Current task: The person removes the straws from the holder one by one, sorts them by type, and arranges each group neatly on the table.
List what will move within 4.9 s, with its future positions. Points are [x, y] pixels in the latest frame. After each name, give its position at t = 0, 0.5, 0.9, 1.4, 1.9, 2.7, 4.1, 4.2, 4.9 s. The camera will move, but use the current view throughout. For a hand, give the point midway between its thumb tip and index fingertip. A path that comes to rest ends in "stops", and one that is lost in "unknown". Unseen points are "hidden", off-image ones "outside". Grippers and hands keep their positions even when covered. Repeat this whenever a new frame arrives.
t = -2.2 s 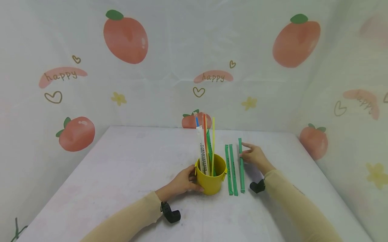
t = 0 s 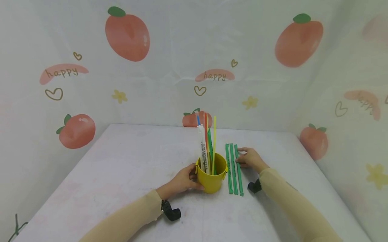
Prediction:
right hand: [236, 156] [237, 156] [237, 156] [237, 156] [239, 156] [233, 136] [216, 134] stops

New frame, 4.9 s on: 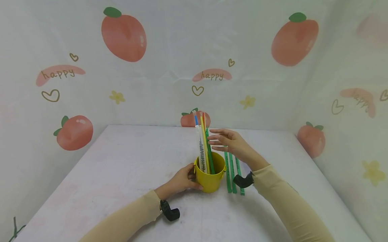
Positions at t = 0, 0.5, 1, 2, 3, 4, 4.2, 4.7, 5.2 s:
green wrapped straw: [210, 151] [210, 151] [210, 151] [210, 151] [219, 138] [246, 128] [247, 137] [248, 157] [246, 165]
right hand: [211, 134] [213, 133] [211, 135] [207, 144] [221, 122] [250, 106] [250, 115] [249, 137] [243, 145]

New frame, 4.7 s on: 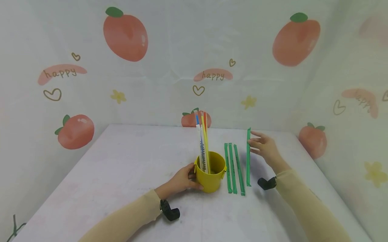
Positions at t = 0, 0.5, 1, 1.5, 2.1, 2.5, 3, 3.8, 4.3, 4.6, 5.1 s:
green wrapped straw: [249, 157] [247, 165] [246, 168] [246, 169] stops
right hand: [249, 137] [244, 145] [243, 150] [243, 152] [242, 154] [241, 154] [241, 154] [242, 154] [242, 154] [241, 154] [239, 143]

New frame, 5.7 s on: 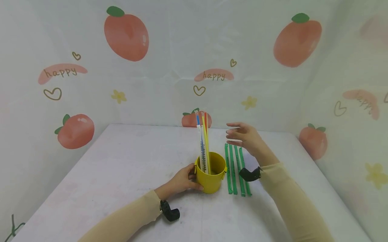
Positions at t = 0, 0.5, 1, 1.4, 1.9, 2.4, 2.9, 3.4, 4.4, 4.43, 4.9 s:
right hand: [226, 129] [211, 134] [207, 139] [210, 138] [211, 138] [207, 137] [202, 136] [198, 140] [197, 145] [198, 145] [202, 140]

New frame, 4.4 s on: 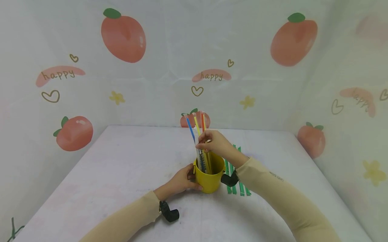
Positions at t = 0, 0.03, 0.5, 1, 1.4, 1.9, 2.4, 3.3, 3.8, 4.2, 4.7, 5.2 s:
white paper-wrapped straw: [199, 150] [199, 150] [201, 146] [205, 142] [217, 127] [229, 127] [237, 131] [249, 147] [253, 159] [252, 166] [251, 169] [249, 170]
right hand: [196, 146] [196, 146] [200, 141] [208, 126] [218, 113] [229, 106] [238, 109] [250, 127] [251, 140] [248, 148] [246, 152] [245, 153]

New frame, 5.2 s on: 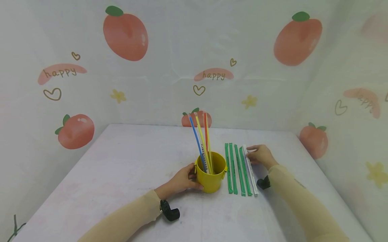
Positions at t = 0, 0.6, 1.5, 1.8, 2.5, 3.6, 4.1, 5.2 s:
right hand: [246, 154] [245, 154] [246, 154] [246, 154] [246, 154] [241, 133] [227, 128] [205, 143]

